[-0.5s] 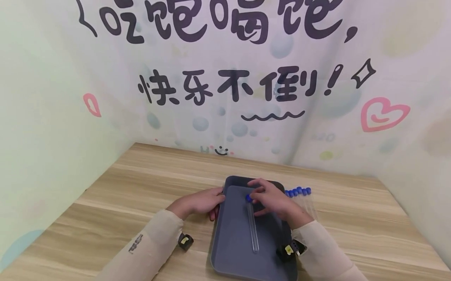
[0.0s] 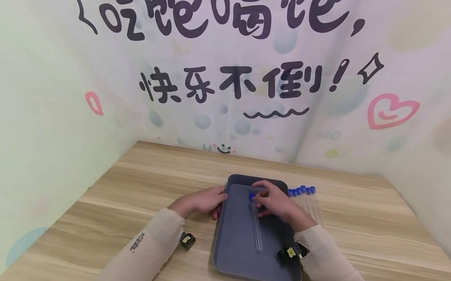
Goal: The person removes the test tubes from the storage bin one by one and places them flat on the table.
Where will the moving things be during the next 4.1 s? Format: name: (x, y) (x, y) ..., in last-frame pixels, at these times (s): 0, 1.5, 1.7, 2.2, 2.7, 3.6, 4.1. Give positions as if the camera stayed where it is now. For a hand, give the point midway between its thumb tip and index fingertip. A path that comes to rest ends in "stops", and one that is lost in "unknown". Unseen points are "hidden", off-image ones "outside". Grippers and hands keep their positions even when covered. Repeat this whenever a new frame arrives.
clear test tube with blue cap: (256, 223) (259, 222) (259, 223) (259, 224) (260, 224) (261, 213) (264, 210)
right hand: (252, 192) (252, 200) (253, 201) (253, 200) (254, 200) (256, 188) (258, 185)

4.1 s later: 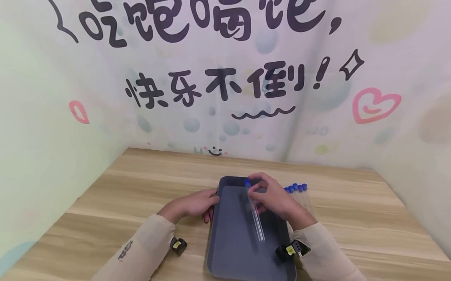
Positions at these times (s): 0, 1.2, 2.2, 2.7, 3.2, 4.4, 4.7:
clear test tube with blue cap: (254, 210) (281, 202) (305, 203) (312, 203) (318, 205) (318, 210) (318, 210)
right hand: (248, 185) (275, 174) (299, 183) (306, 186) (311, 189) (312, 193) (312, 193)

